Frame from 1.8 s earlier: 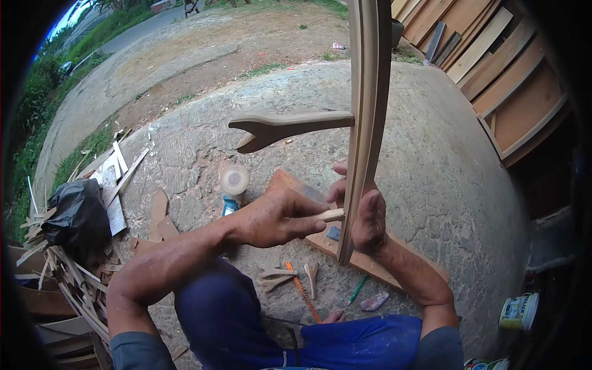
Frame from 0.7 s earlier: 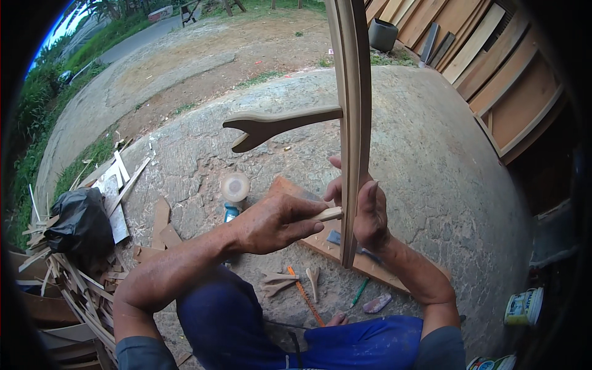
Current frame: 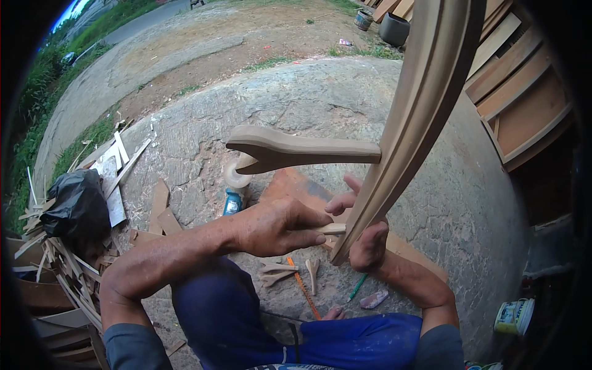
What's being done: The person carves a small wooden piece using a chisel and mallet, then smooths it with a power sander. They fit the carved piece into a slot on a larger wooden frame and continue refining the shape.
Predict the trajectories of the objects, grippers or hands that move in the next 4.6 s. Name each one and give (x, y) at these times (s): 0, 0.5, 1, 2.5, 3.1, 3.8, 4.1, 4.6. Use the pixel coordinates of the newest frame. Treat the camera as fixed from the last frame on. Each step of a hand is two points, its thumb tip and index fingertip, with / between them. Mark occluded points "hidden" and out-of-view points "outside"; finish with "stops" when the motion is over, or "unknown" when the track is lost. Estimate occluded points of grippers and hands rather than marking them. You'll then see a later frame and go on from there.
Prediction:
long curved wooden rail with forked peg: (400, 155) (407, 157) (384, 149) (358, 151) (342, 133) (317, 117) stops
small forked wooden peg: (328, 229) (328, 228) (324, 257) (321, 250) (315, 223) (299, 225) (310, 222) (307, 220)
left hand: (322, 245)/(322, 233) (318, 241)/(315, 235) (324, 264)/(321, 272) (321, 253)/(311, 265) (314, 215)/(309, 228) (309, 197)/(311, 216) (307, 223)/(314, 220) (308, 227)/(306, 224)
right hand: (384, 227)/(345, 182) (378, 225)/(336, 189) (347, 240)/(331, 209) (355, 220)/(328, 200) (354, 175)/(324, 174) (336, 167)/(305, 172) (334, 169)/(303, 172) (331, 171)/(303, 172)

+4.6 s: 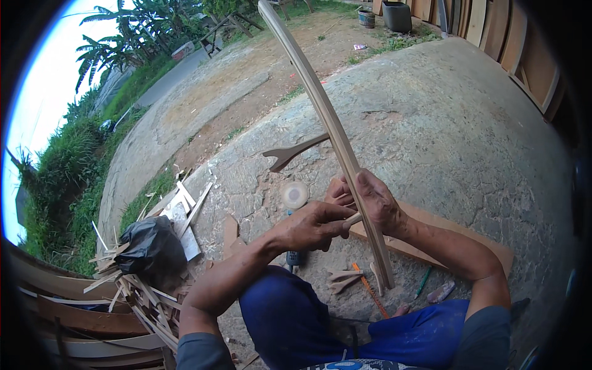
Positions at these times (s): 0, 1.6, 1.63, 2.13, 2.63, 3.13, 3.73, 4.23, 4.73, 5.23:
long curved wooden rail with forked peg: (335, 131) (237, 232) (238, 232) (234, 243) stops
small forked wooden peg: (350, 221) hidden hidden (210, 274) stops
small forked wooden peg: (344, 274) (344, 274) (344, 274) (345, 273) (348, 245) (356, 237) (361, 238) stops
wooden-handled chisel: hidden (426, 238) (426, 238) (430, 232) (413, 254) (430, 235) (406, 182) (387, 186) (387, 193) (382, 190)
left hand: (353, 227)/(355, 226) (233, 258)/(224, 250) (233, 259)/(224, 251) (343, 273)/(342, 266) (353, 252)/(348, 252) (356, 246)/(354, 240) (361, 246)/(358, 243) stops
right hand: (361, 174)/(343, 181) (405, 258)/(403, 245) (410, 253)/(409, 239) (428, 233)/(426, 220) (417, 247)/(413, 228) (411, 235)/(412, 225) (398, 184)/(391, 177) (373, 191)/(381, 185) (378, 194)/(379, 198) (372, 193)/(377, 205)

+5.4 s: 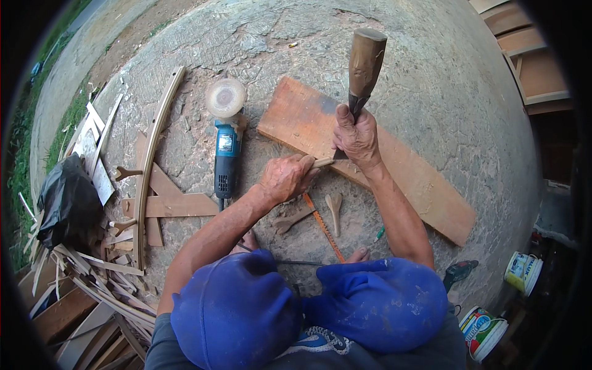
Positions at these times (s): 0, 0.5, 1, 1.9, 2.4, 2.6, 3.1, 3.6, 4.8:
wooden-handled chisel: (356, 105) (352, 107) (342, 110) (352, 112) (351, 112) (349, 112) (349, 113) (369, 113) (372, 112)
left hand: (316, 173)/(306, 168) (315, 173)/(306, 168) (315, 172)/(306, 168) (318, 170)/(309, 168) (318, 170)/(309, 168) (318, 170)/(309, 167) (320, 172)/(310, 172) (324, 164)/(314, 179) (322, 167)/(314, 183)
right hand: (338, 109)/(341, 123) (331, 111)/(338, 125) (321, 112)/(331, 128) (327, 113)/(339, 127) (327, 112)/(336, 126) (325, 112)/(334, 126) (326, 109)/(333, 125) (343, 110)/(349, 126) (340, 115)/(348, 130)

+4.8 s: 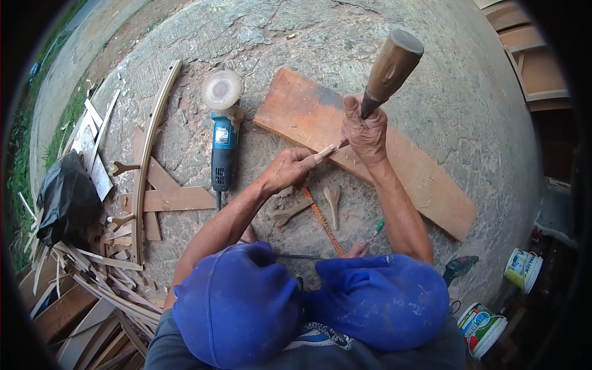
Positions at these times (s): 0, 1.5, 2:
wooden-handled chisel: (370, 104) (351, 102) (370, 102)
left hand: (320, 160)/(312, 176) (320, 160)/(309, 162) (321, 160)/(309, 170)
right hand: (337, 106)/(345, 122) (326, 99)/(336, 116) (345, 96)/(348, 119)

